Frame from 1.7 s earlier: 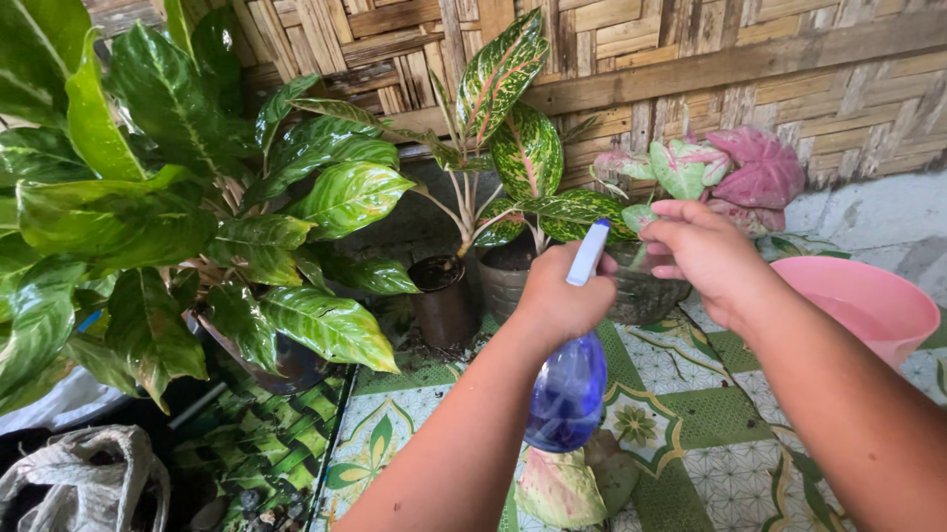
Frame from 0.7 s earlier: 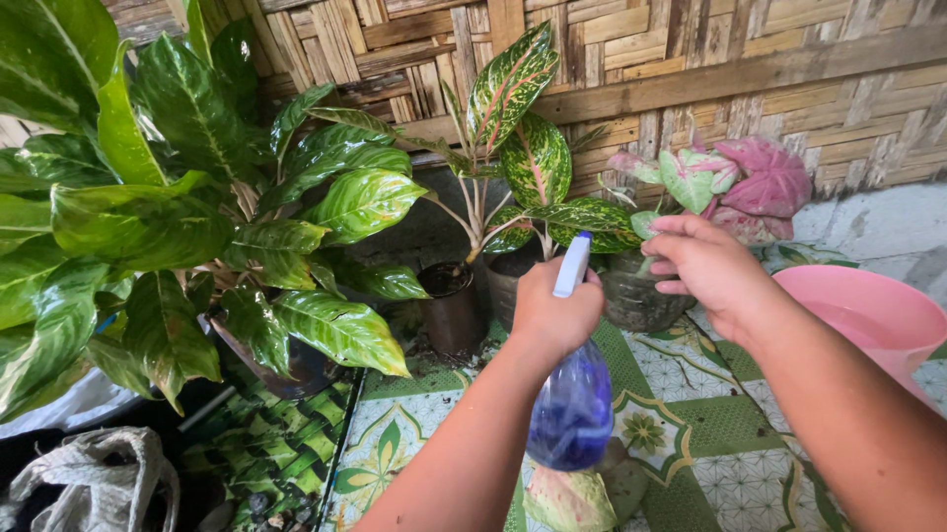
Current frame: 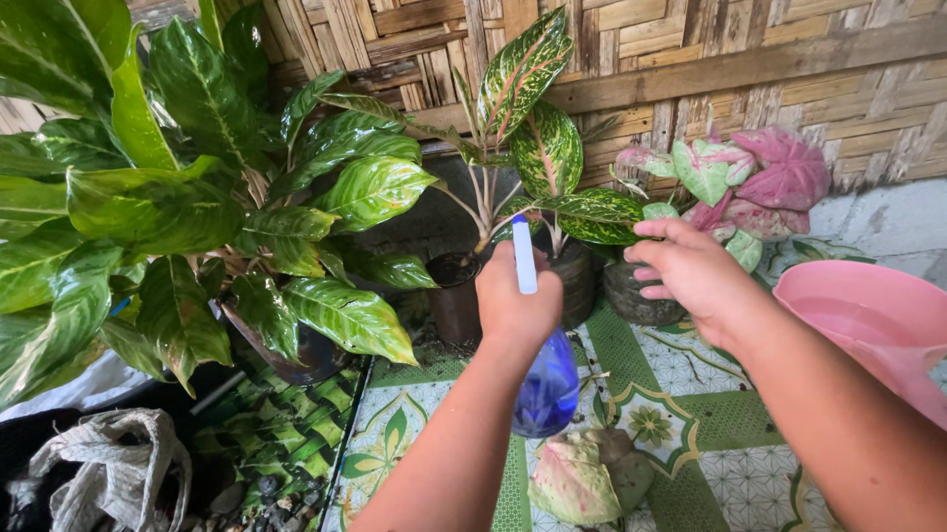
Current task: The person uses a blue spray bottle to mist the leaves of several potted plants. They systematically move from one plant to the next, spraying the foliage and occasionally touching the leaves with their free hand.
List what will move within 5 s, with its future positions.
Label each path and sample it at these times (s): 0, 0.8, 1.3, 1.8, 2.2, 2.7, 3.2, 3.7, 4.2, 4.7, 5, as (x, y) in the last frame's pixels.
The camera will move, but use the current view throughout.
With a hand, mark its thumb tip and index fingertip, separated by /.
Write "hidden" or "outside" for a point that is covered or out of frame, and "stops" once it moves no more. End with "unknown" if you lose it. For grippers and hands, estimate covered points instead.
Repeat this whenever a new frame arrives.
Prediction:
blue spray bottle: (546, 359) (521, 379) (516, 381) (503, 381) (502, 384) (465, 385) (409, 374) (355, 368) (300, 367) (295, 386) (285, 400)
left hand: (539, 272)/(539, 263) (506, 276)/(512, 280) (498, 283)/(502, 286) (489, 293)/(490, 285) (484, 296)/(484, 289) (438, 292)/(443, 291) (358, 272)/(366, 275) (313, 273)/(316, 265) (260, 278)/(254, 266) (258, 296)/(251, 280) (237, 302)/(250, 296)
right hand: (637, 249)/(634, 232) (621, 262)/(619, 242) (617, 268)/(615, 248) (611, 273)/(609, 253) (592, 265)/(588, 244) (553, 270)/(544, 250) (485, 240)/(470, 228) (479, 226)/(462, 222) (419, 252)/(406, 251) (389, 279)/(380, 275) (374, 285)/(368, 281)

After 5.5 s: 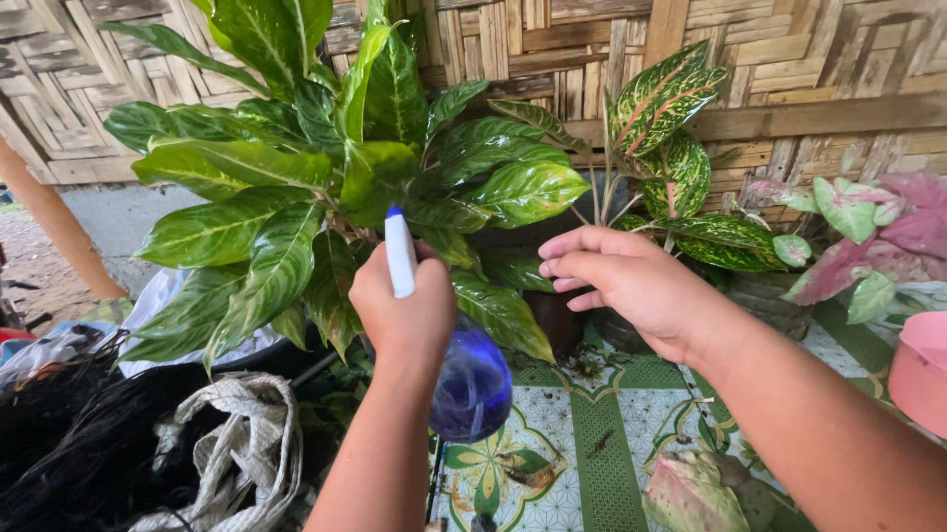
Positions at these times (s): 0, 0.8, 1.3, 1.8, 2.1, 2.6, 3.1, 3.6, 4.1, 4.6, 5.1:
blue spray bottle: (465, 362) (427, 391) (412, 397) (412, 379) (396, 374) (401, 365) (419, 362) (443, 355) (485, 357) (499, 366) (510, 364)
left hand: (423, 259)/(430, 256) (392, 298)/(390, 294) (381, 312)/(378, 311) (378, 293)/(385, 293) (362, 293)/(363, 286) (367, 293)/(363, 278) (379, 294)/(373, 281) (408, 279)/(407, 277) (462, 268)/(465, 277) (472, 283)/(476, 280) (491, 273)/(495, 272)
right hand: (560, 263)/(544, 261) (510, 284)/(499, 279) (482, 295)/(472, 294) (473, 291)/(466, 291) (461, 287)/(453, 287) (473, 285)/(462, 286) (485, 279)/(474, 282) (515, 266)/(497, 272) (539, 265)/(521, 272) (564, 271)/(546, 279) (589, 268)/(568, 275)

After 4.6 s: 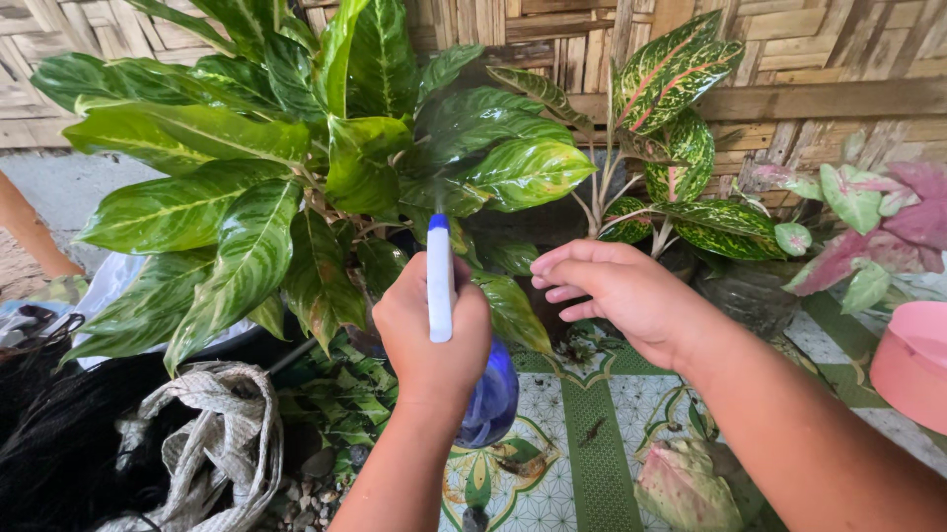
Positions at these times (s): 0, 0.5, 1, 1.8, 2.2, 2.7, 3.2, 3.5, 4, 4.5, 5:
blue spray bottle: (490, 372) (503, 370) (519, 382) (525, 384) (545, 390) (563, 380) (582, 372) (589, 373) (599, 378) (609, 380) (612, 384)
left hand: (459, 280)/(464, 276) (481, 269)/(486, 267) (510, 280)/(514, 277) (521, 279)/(522, 275) (559, 283)/(560, 281) (577, 274)/(575, 273) (596, 262)/(597, 261) (608, 263)/(606, 249) (620, 275)/(618, 268) (625, 274)/(625, 272) (626, 279)/(625, 274)
right hand: (560, 265)/(539, 273) (587, 261)/(563, 268) (623, 267)/(600, 273) (637, 284)/(614, 288) (651, 283)/(629, 285) (662, 277)/(639, 279) (680, 279)/(655, 281) (688, 278)/(663, 281) (697, 282)/(672, 284) (702, 289)/(676, 292) (704, 303)/(678, 305)

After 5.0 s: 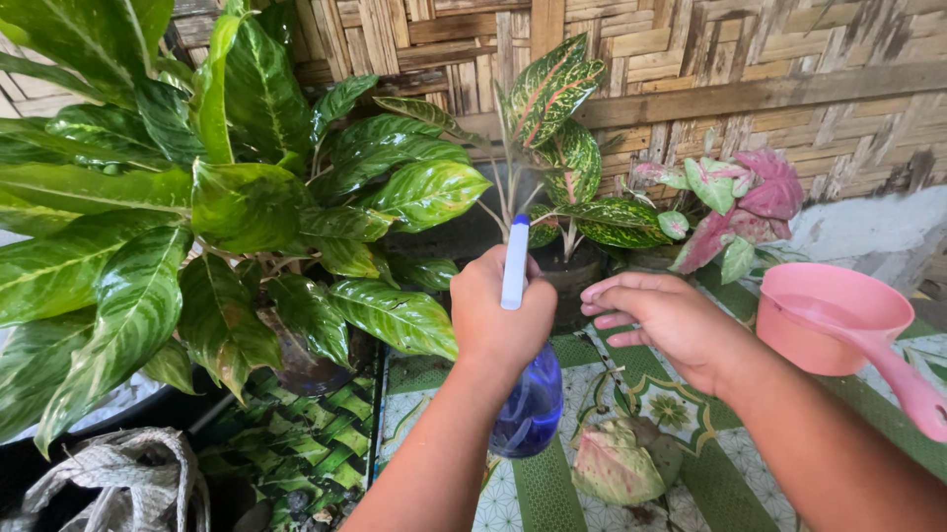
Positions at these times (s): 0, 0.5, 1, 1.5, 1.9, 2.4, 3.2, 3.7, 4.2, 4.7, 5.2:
blue spray bottle: (531, 381) (539, 378) (559, 361) (605, 318) (599, 338) (615, 328) (613, 340) (623, 341) stops
left hand: (532, 283)/(532, 279) (544, 282)/(542, 280) (618, 259)/(574, 241) (616, 270)/(546, 234) (538, 238)/(538, 248) (549, 249)/(553, 261) (540, 259)/(546, 272) (524, 243)/(535, 250) (525, 244)/(537, 253) stops
right hand: (604, 296)/(585, 301) (600, 304)/(587, 298) (538, 332)/(549, 225) (602, 257)/(605, 242) (584, 288)/(588, 263) (623, 243)/(616, 244) (606, 258)/(604, 257) (624, 258)/(622, 249) (628, 256)/(627, 248) (627, 254)/(622, 247) (607, 263)/(601, 257)

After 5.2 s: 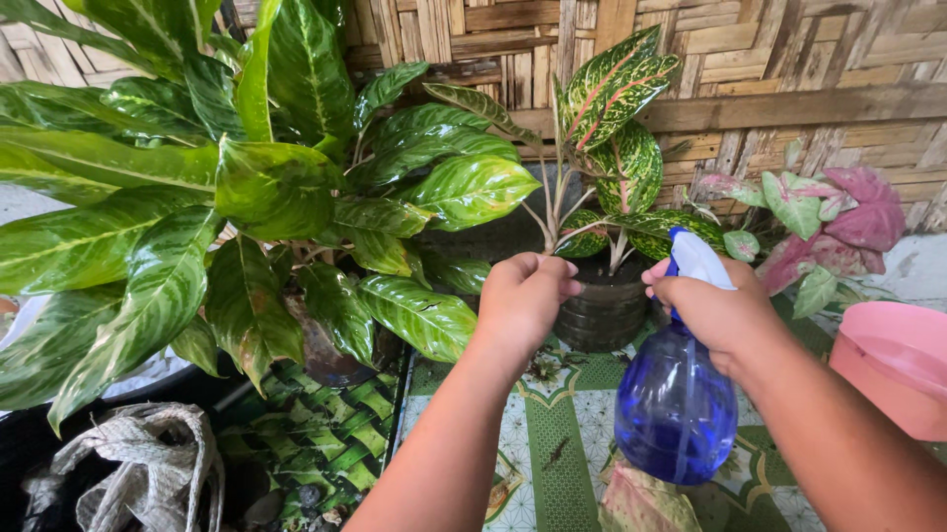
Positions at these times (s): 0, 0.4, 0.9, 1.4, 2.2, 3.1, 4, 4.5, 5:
blue spray bottle: (678, 377) (689, 373) (709, 368) (706, 337) (708, 347) (698, 370) (696, 387) (683, 400) (669, 379)
left hand: (559, 262)/(571, 273) (565, 261)/(579, 272) (559, 256)/(572, 268) (550, 256)/(564, 264) (540, 255)/(557, 264) (537, 256)/(554, 265) (530, 254)/(545, 262) stops
right hand: (658, 286)/(652, 279) (683, 279)/(680, 271) (709, 273)/(707, 265) (728, 248)/(726, 238) (719, 257)/(724, 246) (675, 276)/(669, 269) (649, 300)/(644, 291) (644, 311)/(642, 305) (637, 293)/(636, 297)

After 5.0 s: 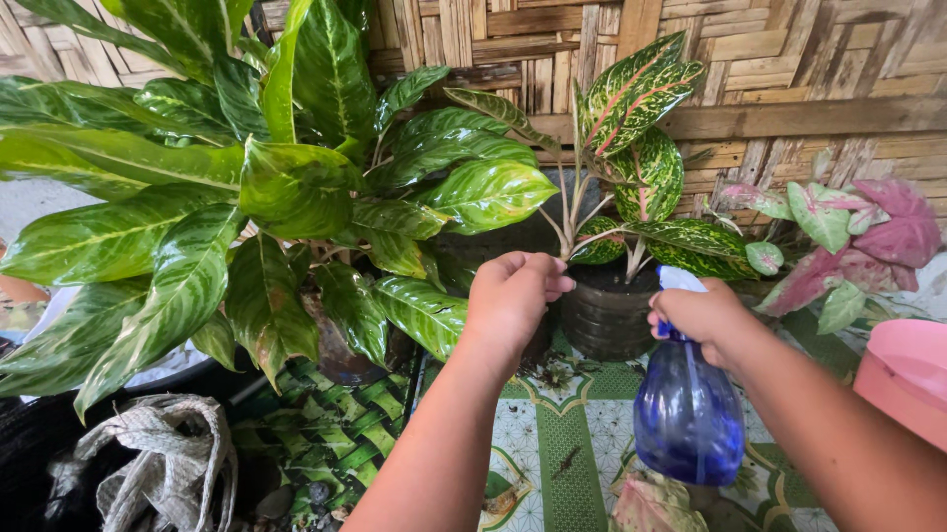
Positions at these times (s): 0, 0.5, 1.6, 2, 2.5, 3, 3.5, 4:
blue spray bottle: (687, 390) (691, 384) (696, 373) (674, 387) (656, 390) (651, 395) (653, 397) (603, 363)
left hand: (548, 260)/(563, 267) (551, 261)/(566, 267) (548, 257)/(561, 266) (541, 265)/(554, 274) (554, 319)/(554, 334) (558, 317)/(558, 334) (562, 318)/(562, 339) (623, 358)/(569, 272)
right hand: (656, 301)/(654, 305) (656, 304)/(654, 304) (652, 304)/(656, 305) (619, 311)/(608, 307) (598, 300)/(596, 301) (600, 309)/(595, 309) (590, 318)/(581, 317) (562, 296)/(560, 268)

